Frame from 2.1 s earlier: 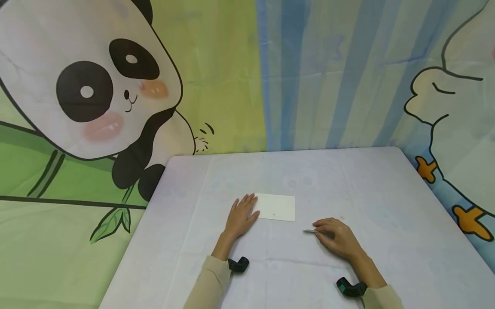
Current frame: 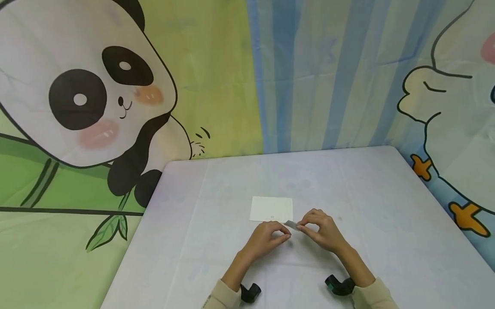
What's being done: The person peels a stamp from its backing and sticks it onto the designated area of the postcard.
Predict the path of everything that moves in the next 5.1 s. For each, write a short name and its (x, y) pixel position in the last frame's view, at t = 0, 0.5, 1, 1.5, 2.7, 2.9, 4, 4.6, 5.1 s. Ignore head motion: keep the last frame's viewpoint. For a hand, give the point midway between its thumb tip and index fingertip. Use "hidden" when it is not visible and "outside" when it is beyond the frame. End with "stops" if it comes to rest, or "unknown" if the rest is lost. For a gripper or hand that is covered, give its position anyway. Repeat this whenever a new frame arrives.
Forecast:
left hand: (289, 237) (285, 233) (285, 231) stops
right hand: (297, 230) (297, 227) (297, 229) (297, 230) (295, 229) (296, 228) (292, 222) (287, 225) (283, 227)

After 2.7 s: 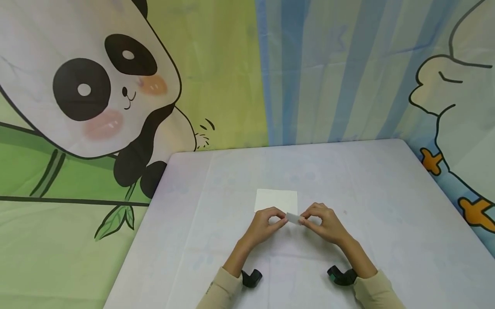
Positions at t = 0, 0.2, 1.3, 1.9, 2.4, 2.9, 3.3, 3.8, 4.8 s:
right hand: (300, 223) (300, 222) (297, 216) (291, 219) (288, 221) (287, 221) (287, 219) (289, 220) (289, 223)

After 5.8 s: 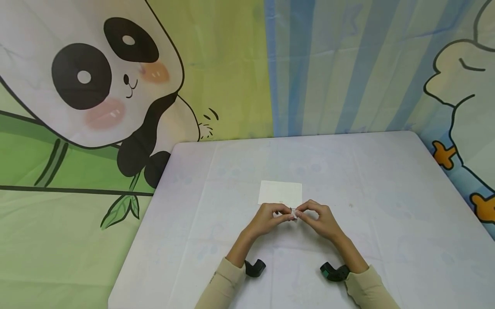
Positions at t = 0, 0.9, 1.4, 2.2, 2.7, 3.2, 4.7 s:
clear stamp backing film: hidden (303, 206) (318, 216) (336, 221) hidden hidden hidden
right hand: (296, 215) (308, 207) (323, 213) (340, 222) (330, 211) (312, 212) (308, 213)

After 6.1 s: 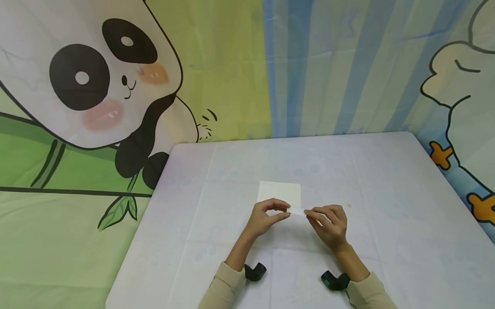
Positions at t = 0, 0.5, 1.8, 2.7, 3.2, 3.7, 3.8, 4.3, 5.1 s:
small blue-green postage stamp: (297, 211) (293, 210) (291, 187) stops
left hand: (287, 212) (283, 207) (284, 184) stops
right hand: (307, 214) (299, 214) (298, 188) (300, 190) stops

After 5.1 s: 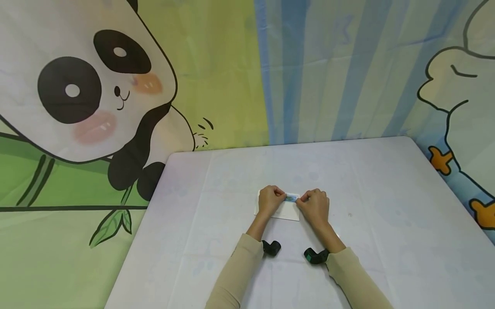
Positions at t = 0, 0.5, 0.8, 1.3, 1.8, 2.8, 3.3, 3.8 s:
left hand: (283, 195) (282, 195) (277, 192) (279, 192) (263, 191) (255, 207) stops
right hand: (299, 202) (299, 201) (299, 201) (298, 200) (298, 199) (282, 201) (277, 206) (278, 204)

